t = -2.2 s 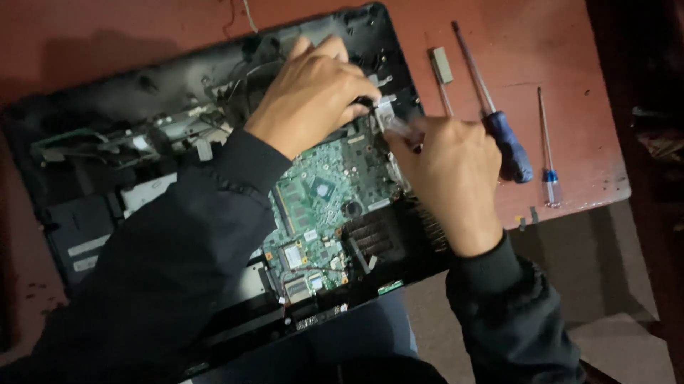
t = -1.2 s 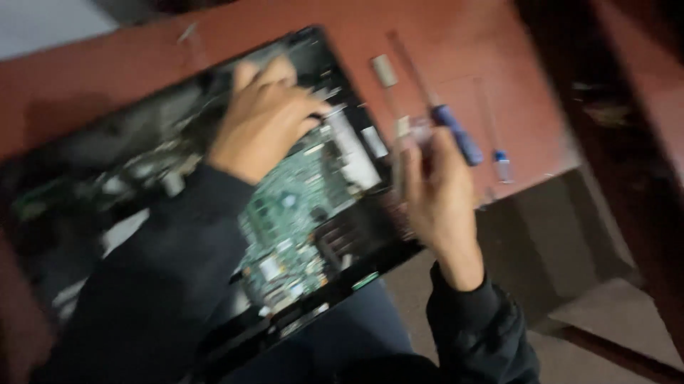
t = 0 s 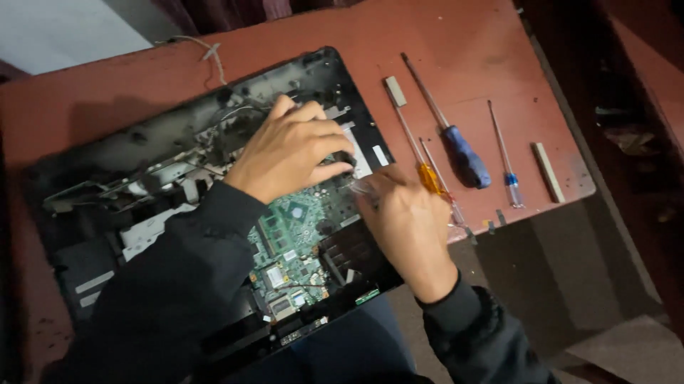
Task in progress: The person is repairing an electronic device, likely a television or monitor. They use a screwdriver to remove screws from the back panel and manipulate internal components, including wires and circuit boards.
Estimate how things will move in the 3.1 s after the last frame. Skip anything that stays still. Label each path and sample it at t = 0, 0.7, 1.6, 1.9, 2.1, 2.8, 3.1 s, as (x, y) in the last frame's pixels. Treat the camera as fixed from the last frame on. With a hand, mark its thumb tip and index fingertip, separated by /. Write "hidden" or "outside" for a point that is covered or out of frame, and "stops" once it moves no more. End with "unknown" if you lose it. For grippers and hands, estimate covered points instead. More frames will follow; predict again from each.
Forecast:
screwdriver with clear and red handle: (366, 189) (380, 180) (442, 166) (400, 180) (396, 175) (392, 179) (391, 185)
left hand: (346, 166)/(344, 150) (344, 137)/(337, 146) (373, 201)/(386, 180) (386, 205)/(381, 193) (386, 204)/(372, 195) (385, 205)/(368, 190) (381, 208)/(368, 195)
right hand: (357, 201)/(368, 190) (365, 187)/(388, 198) (419, 182)/(406, 182) (380, 189)/(395, 164) (376, 189)/(392, 164) (373, 186)/(390, 172) (372, 189)/(398, 176)

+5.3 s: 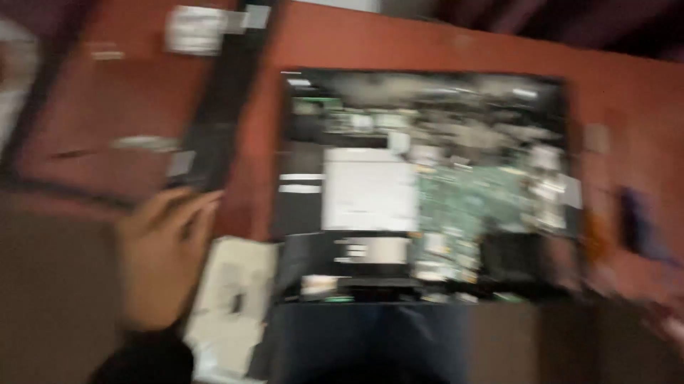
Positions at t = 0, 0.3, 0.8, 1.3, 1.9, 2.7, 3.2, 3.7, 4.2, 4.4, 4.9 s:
screwdriver with clear and red handle: hidden (652, 247) (622, 173) (609, 163) (592, 173) stops
left hand: (212, 206)/(218, 195) (470, 245)/(476, 237) (540, 184)/(535, 183) (538, 182)/(529, 177) (549, 165)/(525, 176) (565, 186)/(555, 179) (563, 190)/(546, 183) (563, 188)/(559, 163) (566, 194)/(549, 175) (571, 196)/(548, 174) (549, 189)/(547, 175)

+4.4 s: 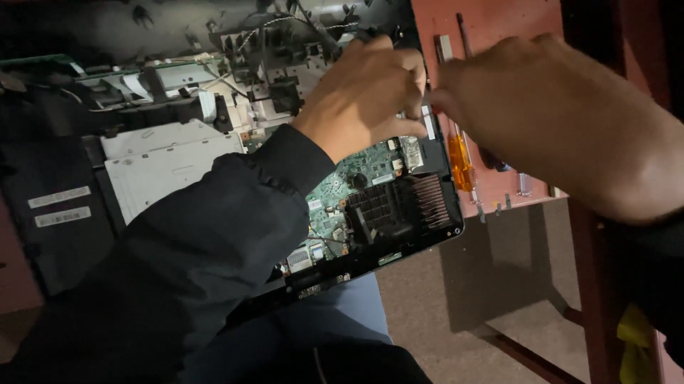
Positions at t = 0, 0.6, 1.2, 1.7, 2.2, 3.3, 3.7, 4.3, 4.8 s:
screwdriver with clear and red handle: (435, 106) (433, 112) (502, 101) (533, 146) (537, 294) (418, 258) (416, 268) (510, 276) (497, 87)
left hand: (429, 138)/(402, 117) (408, 133)/(403, 117) (388, 147)/(387, 133) (398, 115)/(388, 118) (408, 124)/(397, 109) outside outside outside (356, 128)/(362, 106)
right hand: (477, 107)/(458, 121) (496, 120)/(478, 143) (508, 83)/(504, 91) (552, 136)/(526, 139) (563, 298)/(528, 288) (426, 251)/(411, 250) (427, 267)/(412, 267) (506, 272)/(496, 279) (484, 99)/(486, 77)

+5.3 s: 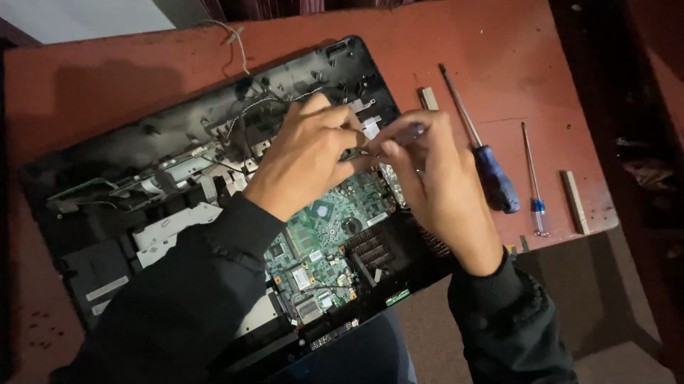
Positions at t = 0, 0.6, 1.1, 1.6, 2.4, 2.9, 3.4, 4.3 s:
screwdriver with clear and red handle: (398, 141) (388, 142) (383, 139) (380, 141) (378, 139) (381, 131) (361, 148) (370, 133)
left hand: (370, 173)/(357, 148) (374, 171)/(355, 155) (371, 168)/(353, 152) (371, 163)/(352, 153) (372, 158)/(353, 157) (367, 151)/(353, 156) (371, 153)/(362, 150) (390, 149)/(353, 154)
right hand: (386, 148)/(394, 133) (378, 149)/(389, 134) (376, 144)/(383, 131) (373, 143)/(379, 132) (371, 142)/(378, 131) (366, 142)/(390, 135) (364, 141)/(378, 148) (394, 118)/(395, 134)

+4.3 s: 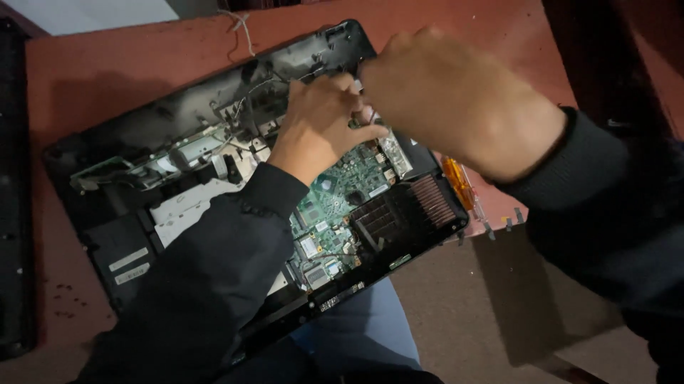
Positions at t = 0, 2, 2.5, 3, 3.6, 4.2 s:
screwdriver with clear and red handle: (372, 111) hidden hidden (470, 214) (491, 206) (369, 72)
left hand: (390, 131)/(356, 136) (272, 135)/(293, 113) (53, 307)/(45, 312) outside/(1, 315) (128, 262)/(116, 236) (367, 116)/(342, 112)

